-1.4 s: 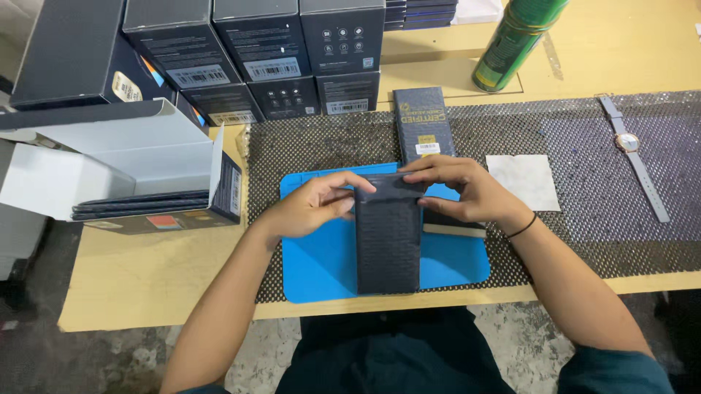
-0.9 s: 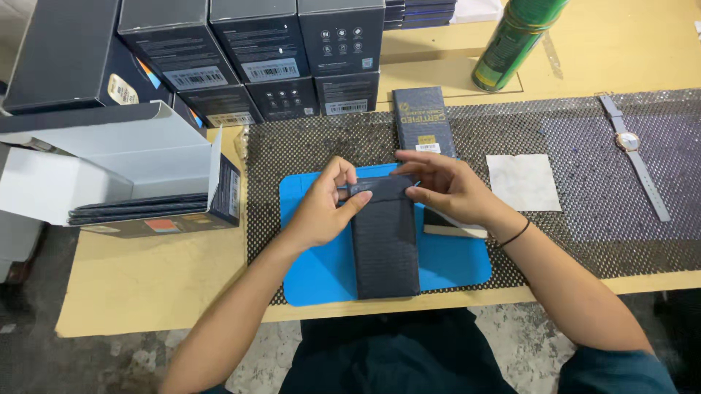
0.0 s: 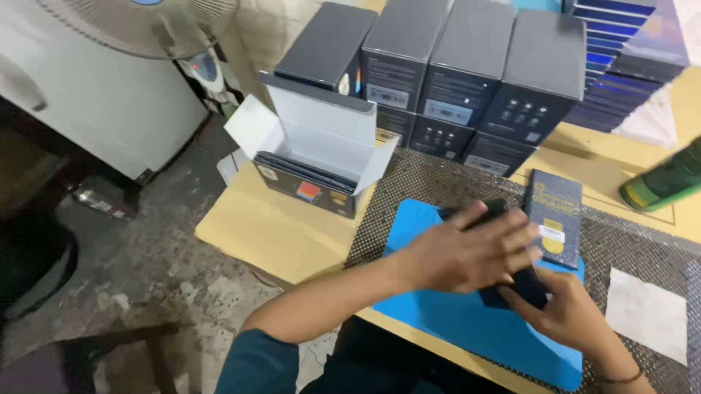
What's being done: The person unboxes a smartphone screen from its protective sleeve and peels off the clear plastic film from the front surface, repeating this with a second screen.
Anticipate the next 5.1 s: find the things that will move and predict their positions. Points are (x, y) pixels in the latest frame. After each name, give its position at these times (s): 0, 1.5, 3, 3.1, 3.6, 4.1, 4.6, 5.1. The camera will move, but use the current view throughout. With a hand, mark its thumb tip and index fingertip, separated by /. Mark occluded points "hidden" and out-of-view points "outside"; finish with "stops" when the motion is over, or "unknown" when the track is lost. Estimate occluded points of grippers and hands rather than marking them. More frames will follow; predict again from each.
plain dark screen sleeve: (504, 260) (321, 160) hidden hidden hidden hidden hidden hidden
dark screen sleeve with gold print and barcode: (553, 218) (553, 218) (553, 218) (551, 215) (542, 241) (488, 278) (501, 284) (497, 283)
left hand: (507, 280)/(536, 250) (271, 139)/(307, 137) (502, 286)/(505, 277) (500, 285)/(504, 276) (514, 274)/(525, 246) (507, 313)/(528, 240) (521, 319)/(535, 250) (516, 318)/(516, 251)
right hand: (506, 294)/(504, 287) (550, 271)/(512, 266) (557, 239)/(589, 242) (550, 240)/(583, 242) (593, 242)/(591, 227) (533, 259)/(516, 256) (541, 251)/(523, 265) (541, 250)/(530, 268)

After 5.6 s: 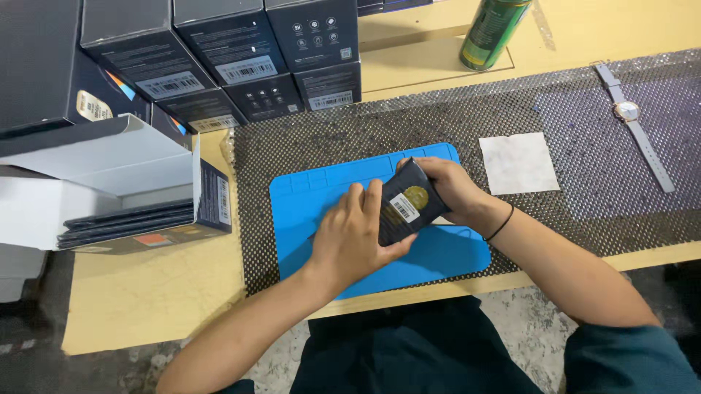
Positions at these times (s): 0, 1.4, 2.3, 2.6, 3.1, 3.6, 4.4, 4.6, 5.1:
dark screen sleeve with gold print and barcode: (384, 212) (380, 217) (372, 204) (370, 206) (368, 204) (362, 204) (362, 200) (359, 202) (363, 208)
left hand: (414, 235)/(378, 183) (377, 197)/(369, 198) (359, 185)/(359, 182) (358, 188)/(357, 187) (357, 186)/(352, 188) (355, 188)/(350, 183) (355, 188)/(346, 184) (356, 193)/(345, 184) (365, 198)/(360, 184)
right hand: (404, 164)/(401, 179) (400, 161)/(397, 175) (408, 172)/(411, 186) (403, 169)/(403, 183) (401, 162)/(399, 169) (409, 158)/(405, 163) (414, 167)/(418, 181) (418, 161)/(416, 176) (417, 143)/(397, 185)

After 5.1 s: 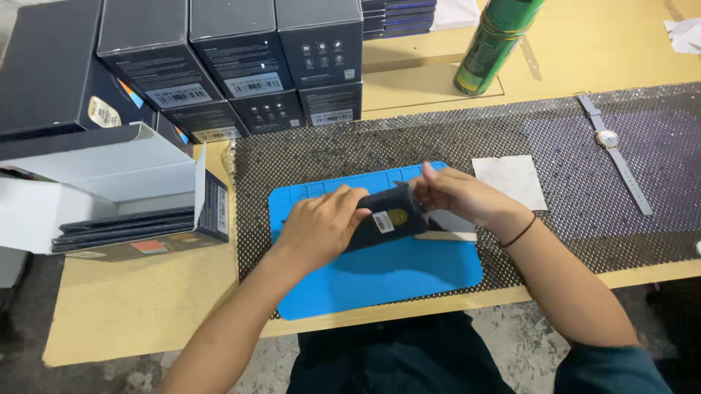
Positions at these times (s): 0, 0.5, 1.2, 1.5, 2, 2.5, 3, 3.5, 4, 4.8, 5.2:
dark screen sleeve with gold print and barcode: (364, 221) (366, 213) (347, 201) (348, 209) stops
left hand: (367, 211)/(361, 198) (367, 205)/(362, 189) (362, 206)/(350, 222) (391, 242)/(369, 232) (389, 230)/(370, 191) (392, 233)/(368, 198) (388, 234)/(367, 197) (392, 234)/(367, 197) (390, 233)/(366, 195) (381, 223)/(358, 190) (385, 227)/(359, 192)
right hand: (418, 161)/(397, 200) (413, 165)/(410, 169) (423, 178)/(414, 170) (417, 190)/(410, 187) (399, 216)/(403, 201) (397, 210)/(407, 209) (404, 200)/(416, 201) (408, 188)/(408, 179) (397, 195)/(402, 192) (423, 169)/(432, 162) (443, 174)/(430, 180)

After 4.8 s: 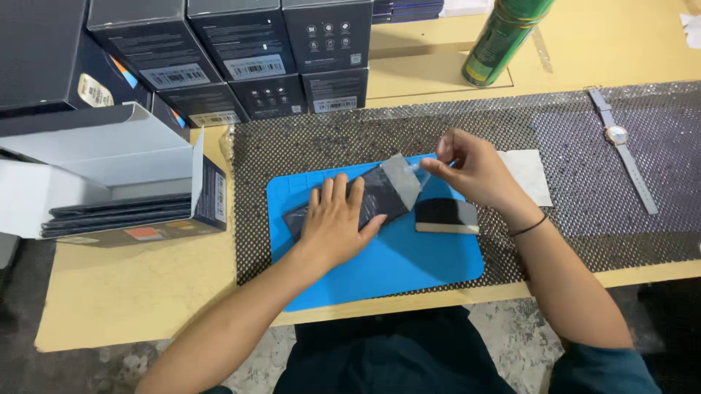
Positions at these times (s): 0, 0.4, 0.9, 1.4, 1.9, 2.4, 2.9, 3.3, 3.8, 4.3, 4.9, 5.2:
dark screen sleeve with gold print and barcode: (349, 205) (350, 205) (348, 197) (345, 200) (344, 198) (348, 195) (348, 196) (349, 180) (356, 184) (339, 159) (308, 170) (308, 170)
smartphone screen with orange flex cable: hidden hidden hidden hidden hidden hidden (424, 181) (424, 156) (436, 162) (510, 121) (399, 211) (371, 183)
left hand: (382, 216)/(359, 182) (386, 220)/(360, 184) (378, 206)/(352, 174) (384, 226)/(346, 166) (378, 221)/(350, 168) (380, 221)/(364, 161) (383, 216)/(385, 165) (369, 197)/(364, 148) (361, 206)/(381, 163) (362, 190)/(337, 133) (399, 216)/(391, 175) (371, 187)/(350, 149)
right hand: (427, 163)/(436, 156) (447, 168)/(434, 174) (473, 142)/(406, 165) (457, 132)/(461, 145) (469, 125)/(464, 127) (418, 169)/(428, 175) (414, 190)/(413, 177) (428, 161)/(437, 154) (422, 171)/(431, 164) (585, 94)/(587, 98) (417, 161)/(406, 164) (391, 198)/(380, 175)

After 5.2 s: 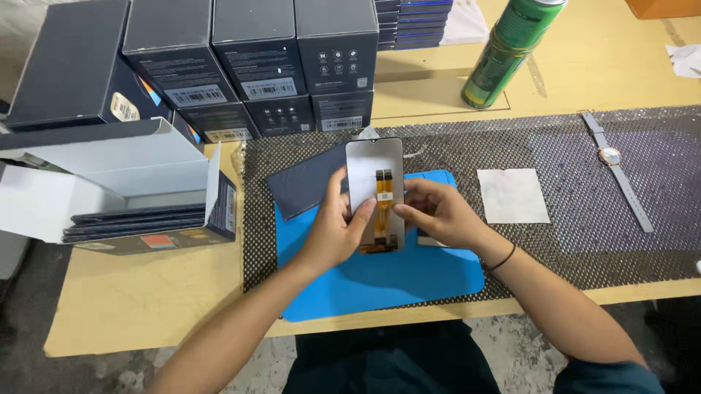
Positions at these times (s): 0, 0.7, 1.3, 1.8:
left hand: (375, 199)/(356, 164) (380, 210)/(376, 168) (388, 223)/(383, 179) (384, 211)/(390, 197)
right hand: (395, 211)/(384, 188) (395, 212)/(390, 167) (396, 203)/(398, 188) (393, 216)/(397, 225)

